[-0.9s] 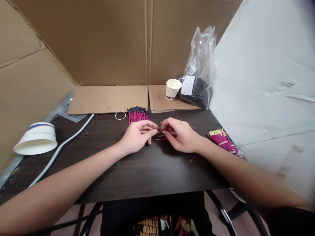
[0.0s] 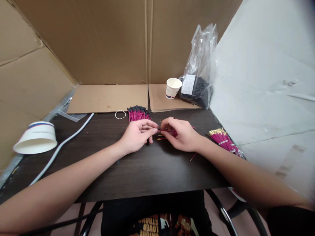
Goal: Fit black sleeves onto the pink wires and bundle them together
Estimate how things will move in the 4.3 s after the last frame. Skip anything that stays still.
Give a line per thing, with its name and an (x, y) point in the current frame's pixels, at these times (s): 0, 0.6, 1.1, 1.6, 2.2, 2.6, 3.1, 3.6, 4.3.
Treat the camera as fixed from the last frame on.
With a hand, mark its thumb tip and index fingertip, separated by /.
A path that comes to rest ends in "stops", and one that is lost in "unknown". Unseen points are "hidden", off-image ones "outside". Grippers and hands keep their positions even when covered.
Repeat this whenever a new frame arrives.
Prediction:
pink wire: (162, 130) (161, 127) (162, 126) (162, 127) (162, 129) (162, 128) (143, 112) hidden hidden
short black sleeve: (159, 129) (159, 127) (163, 118) (164, 120) (164, 121) (164, 120) (145, 104) hidden hidden
left hand: (160, 131)/(157, 129) (160, 132)/(156, 123) (163, 138)/(162, 139) (162, 138)/(162, 142) (162, 138)/(161, 143) (162, 139)/(161, 142) (141, 120)/(140, 126) (138, 122)/(135, 126) (159, 138)/(158, 136)
right hand: (164, 132)/(163, 131) (163, 128)/(162, 130) (160, 129)/(160, 131) (161, 127)/(161, 130) (162, 125)/(162, 127) (163, 125)/(163, 124) (170, 125)/(166, 124) (172, 123)/(170, 122) (171, 125)/(172, 127)

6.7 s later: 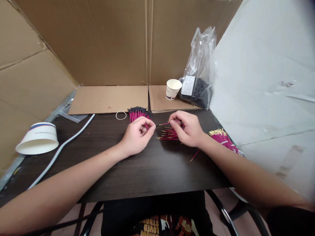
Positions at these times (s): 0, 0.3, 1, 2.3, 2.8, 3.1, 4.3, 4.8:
pink wire: (166, 123) (165, 126) (165, 127) (162, 126) (161, 129) (161, 132) (162, 132) (147, 122)
short black sleeve: (156, 126) (157, 128) (158, 129) (162, 120) (162, 121) (161, 125) hidden hidden
left hand: (154, 128)/(154, 129) (155, 130)/(155, 132) (156, 130)/(155, 132) (163, 139)/(163, 141) (163, 142)/(161, 146) (162, 143)/(159, 149) (161, 144)/(158, 148) (146, 130)/(144, 135)
right hand: (172, 122)/(171, 125) (170, 125)/(169, 128) (169, 125)/(168, 129) (160, 126)/(164, 132) (161, 124)/(163, 128) (161, 125)/(163, 128) (161, 123)/(164, 128) (173, 119)/(175, 119)

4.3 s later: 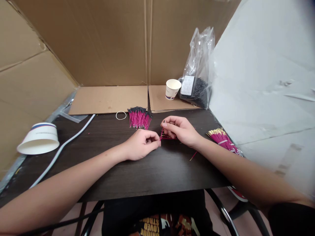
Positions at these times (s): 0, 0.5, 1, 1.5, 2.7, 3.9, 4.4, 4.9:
pink wire: (161, 132) (147, 122) hidden hidden hidden hidden hidden hidden
pink wire: hidden hidden hidden (173, 122) (166, 119) (162, 129) (162, 126) (162, 125)
short black sleeve: hidden hidden (174, 143) (174, 143) hidden (158, 129) (158, 127) (160, 123)
left hand: (161, 144)/(158, 148) (146, 129)/(144, 134) (136, 120)/(133, 124) (137, 120)/(134, 123) (156, 132)/(157, 136) (157, 128)/(156, 129) (158, 130)/(156, 125) (160, 134)/(159, 134)
right hand: (161, 123)/(163, 127) (173, 118)/(174, 119) (182, 122)/(184, 123) (177, 123)/(178, 125) (171, 120)/(169, 122) (168, 128)/(166, 130) (167, 126)/(165, 128) (161, 123)/(163, 127)

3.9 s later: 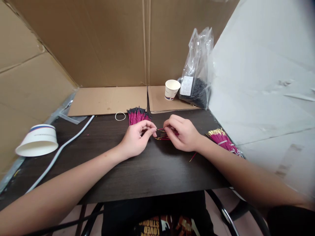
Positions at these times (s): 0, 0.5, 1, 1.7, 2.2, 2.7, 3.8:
pink wire: (161, 130) (161, 127) (161, 126) (161, 126) (160, 130) (148, 120) hidden
short black sleeve: (157, 130) (158, 128) (160, 124) (163, 118) (162, 121) hidden hidden
left hand: (156, 129)/(156, 130) (157, 131)/(156, 126) (159, 135)/(158, 135) (162, 139)/(159, 146) (162, 141)/(159, 148) (149, 126)/(145, 134) (140, 123)/(135, 129)
right hand: (167, 129)/(165, 131) (166, 127)/(164, 129) (160, 124)/(163, 128) (159, 126)/(161, 131) (160, 124)/(164, 130) (161, 126)/(162, 127) (187, 102)/(205, 86)

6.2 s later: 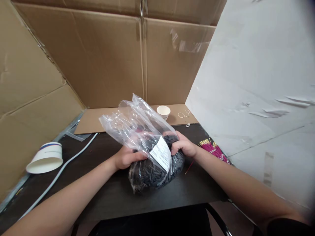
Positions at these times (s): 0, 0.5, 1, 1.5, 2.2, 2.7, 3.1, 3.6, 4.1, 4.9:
clear plastic bag of black sleeves: (150, 151) (156, 131) (164, 115) (148, 125) (148, 137) (147, 140) (146, 144) (146, 147) (147, 146) (140, 142)
left hand: (146, 157)/(153, 137) (122, 131)/(146, 129) (119, 130)/(141, 122) (129, 121)/(135, 120) (137, 126)/(145, 127) (138, 127)/(146, 129) (141, 129)/(148, 130) (146, 132)/(148, 132) (143, 132)/(148, 132) (133, 127)/(139, 126)
right hand: (171, 151)/(168, 145) (174, 143)/(170, 135) (169, 135)/(165, 127) (186, 125)/(179, 117) (177, 131)/(175, 123) (166, 144)/(161, 133) (160, 153)/(152, 135) (161, 160)/(151, 144) (163, 160)/(153, 146) (174, 149)/(169, 147)

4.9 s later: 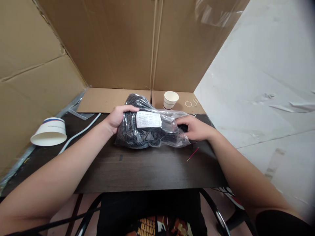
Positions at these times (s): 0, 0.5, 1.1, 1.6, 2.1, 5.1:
clear plastic bag of black sleeves: (146, 125) (141, 122) (141, 120) (140, 119) (140, 119) hidden
handful of black sleeves: (183, 129) (186, 133) stops
left hand: (138, 110)/(144, 109) (133, 106)/(140, 104) (130, 104)/(139, 101) (131, 104)/(139, 99) (130, 103)/(139, 99) (164, 144)/(162, 143)
right hand: (178, 136)/(174, 134) (181, 130)/(176, 129) (181, 127)/(173, 125) (178, 123)/(178, 120) (181, 122)/(173, 115) unknown

